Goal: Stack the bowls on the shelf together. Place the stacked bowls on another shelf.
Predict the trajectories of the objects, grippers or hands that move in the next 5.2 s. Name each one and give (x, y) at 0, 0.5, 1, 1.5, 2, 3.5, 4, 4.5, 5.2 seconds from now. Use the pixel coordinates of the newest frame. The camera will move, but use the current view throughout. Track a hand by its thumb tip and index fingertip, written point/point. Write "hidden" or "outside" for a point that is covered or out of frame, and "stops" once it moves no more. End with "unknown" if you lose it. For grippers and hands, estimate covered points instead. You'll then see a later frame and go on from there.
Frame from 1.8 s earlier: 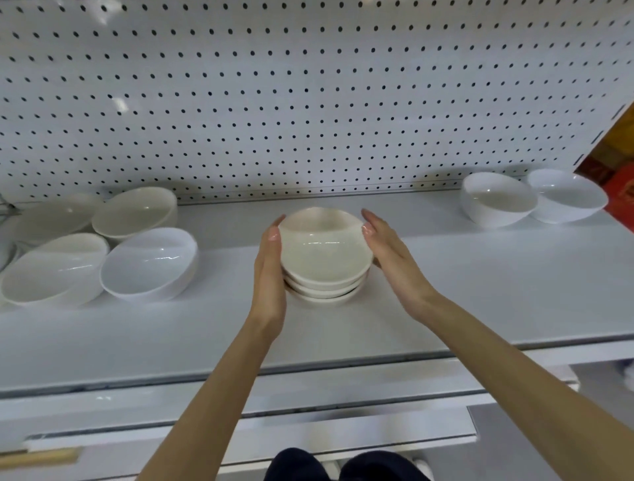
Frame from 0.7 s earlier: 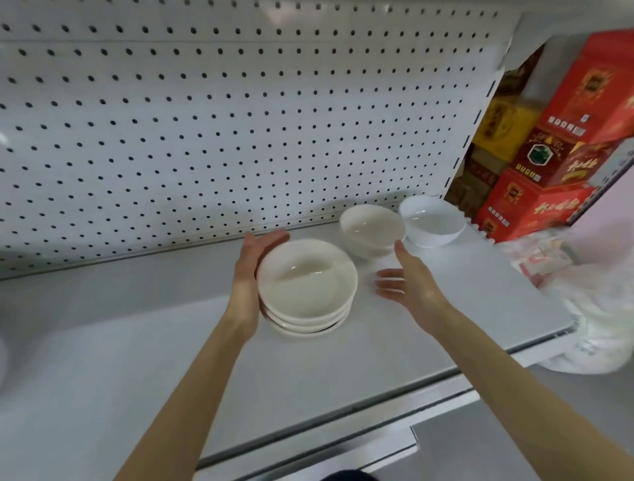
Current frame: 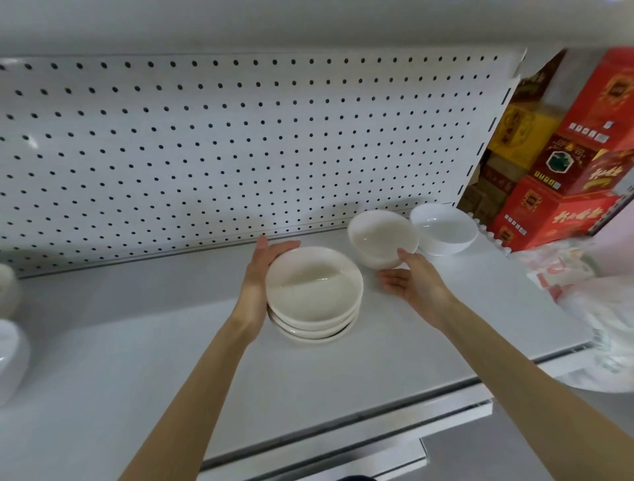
stack of cream bowls: (314, 295) (314, 295) (314, 295) (314, 295) (314, 295) (330, 349) outside outside outside
cream ceramic bowl: (382, 238) (364, 227) (315, 268) (314, 275) (314, 279) (341, 296) outside outside outside
left hand: (274, 230)/(303, 243) (256, 239)/(275, 221) (274, 256)/(270, 230) (275, 263)/(281, 247) (278, 264)/(271, 247) (311, 267)/(322, 258) outside outside outside
right hand: (396, 250)/(393, 253) (394, 235)/(377, 258) (347, 268)/(340, 286) (348, 275)/(339, 288) (346, 277)/(349, 302) (382, 292)/(368, 278) outside outside outside

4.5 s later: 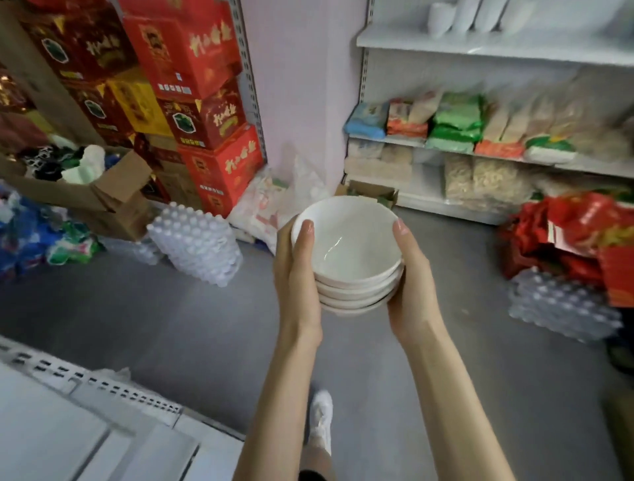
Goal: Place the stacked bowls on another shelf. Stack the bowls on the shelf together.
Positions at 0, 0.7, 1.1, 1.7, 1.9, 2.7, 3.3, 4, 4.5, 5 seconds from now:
stack of cream bowls: (353, 297) (435, 91) (450, 35) (461, 14) (467, 17) (480, 17) (478, 14) (475, 16) (482, 5) hidden
cream ceramic bowl: (349, 241) (441, 67) (453, 17) outside (472, 3) (479, 7) (479, 3) (474, 3) outside hidden
left hand: (311, 223)/(314, 211) (429, 54)/(428, 55) (445, 8)/(440, 8) outside outside (474, 2)/(470, 4) outside/(462, 9) outside/(463, 4) (475, 5)/outside (470, 22)/(442, 19)
right hand: (390, 223)/(365, 214) (464, 56)/(452, 64) (474, 3)/(463, 11) outside outside (488, 5)/(484, 4) (493, 4)/(486, 11) (481, 4)/(478, 8) (484, 9)/outside (468, 36)/(450, 9)

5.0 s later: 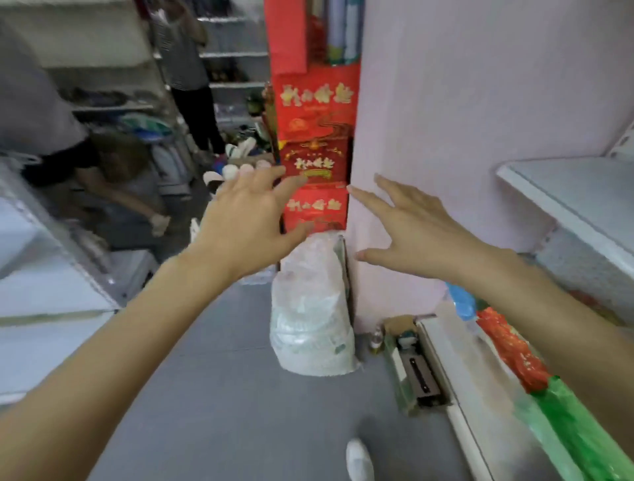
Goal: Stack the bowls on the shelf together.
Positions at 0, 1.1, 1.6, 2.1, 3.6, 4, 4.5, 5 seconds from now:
left hand: (314, 224)/(298, 184) outside outside outside outside outside outside outside
right hand: (352, 252)/(348, 179) outside outside outside outside outside outside outside

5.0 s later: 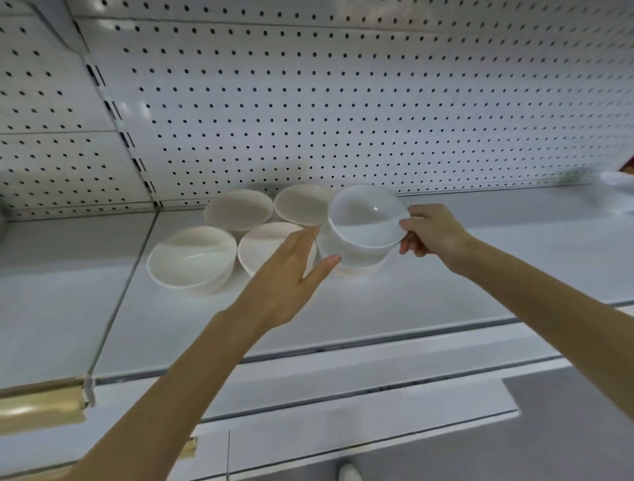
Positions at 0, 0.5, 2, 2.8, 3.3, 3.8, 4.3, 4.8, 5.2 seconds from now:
white ceramic bowl: (368, 217) (358, 233) (501, 231) outside outside outside stops
white ceramic bowl: (355, 257) (355, 257) (461, 272) outside outside outside stops
white ceramic bowl: (616, 191) (616, 191) (616, 191) (616, 191) (616, 191) (616, 191) (622, 192) outside outside
left hand: (337, 254)/(326, 220) (339, 284)/(329, 259) (444, 240)/(433, 244) outside outside/(616, 231) outside/(599, 205) (607, 196)/(604, 207) outside/(612, 167) outside/(628, 169)
right hand: (408, 229)/(396, 230) (393, 235)/(385, 240) (487, 244)/(477, 252) outside outside outside/(626, 209) outside outside outside

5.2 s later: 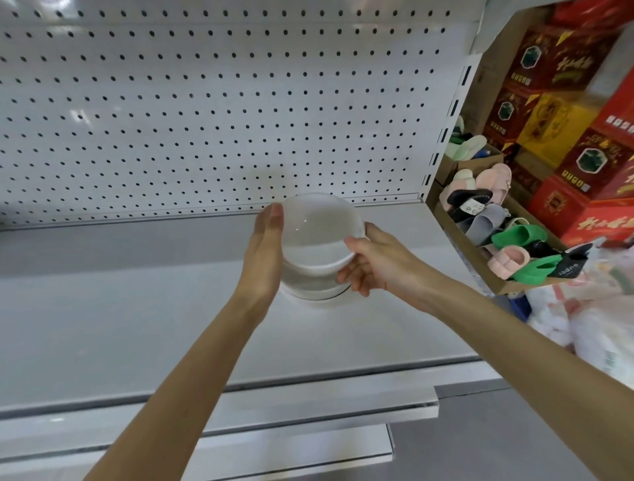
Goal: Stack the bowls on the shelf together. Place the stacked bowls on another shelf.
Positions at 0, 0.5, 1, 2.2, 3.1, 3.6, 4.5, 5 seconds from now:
white ceramic bowl: (315, 285) (315, 285) (315, 285) (377, 396) hidden hidden hidden hidden
white ceramic bowl: (316, 303) (316, 303) (316, 303) (377, 402) outside outside outside outside
white ceramic bowl: (320, 234) (322, 247) (321, 250) (404, 333) outside outside hidden hidden
left hand: (278, 197)/(287, 199) (282, 215)/(281, 210) (279, 221)/(278, 214) (364, 276)/(386, 289) outside outside unknown
right hand: (345, 238)/(340, 237) (347, 243)/(340, 249) (346, 240)/(339, 254) (472, 342)/(445, 314) unknown

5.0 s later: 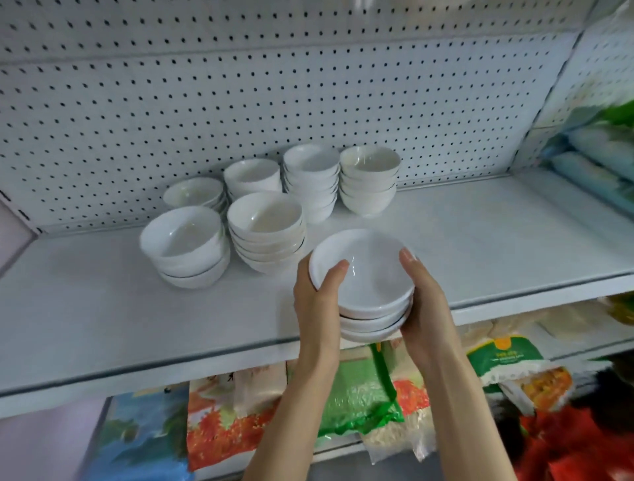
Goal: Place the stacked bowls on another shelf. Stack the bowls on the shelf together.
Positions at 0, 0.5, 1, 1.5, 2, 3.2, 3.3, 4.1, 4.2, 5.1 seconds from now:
white ceramic bowl: (368, 323) (374, 268) (371, 257) (375, 254) (377, 251) (397, 244) (397, 244) hidden hidden hidden
white ceramic bowl: (369, 336) (375, 279) (371, 268) (374, 266) (374, 264) (387, 254) (387, 254) hidden hidden hidden
white ceramic bowl: (362, 273) (367, 233) (360, 225) (362, 223) (366, 221) (385, 209) (385, 209) hidden hidden hidden
left hand: (346, 262)/(334, 244) (350, 222)/(343, 219) (339, 216)/(338, 212) (330, 207)/(333, 206) (335, 231)/(334, 226) (359, 266)/(295, 232) (338, 329)/(246, 277) unknown
right hand: (400, 256)/(379, 246) (394, 214)/(376, 216) (391, 204)/(367, 211) (392, 196)/(367, 205) (378, 257)/(376, 222) (389, 262)/(356, 183) (376, 320)/(331, 221) unknown

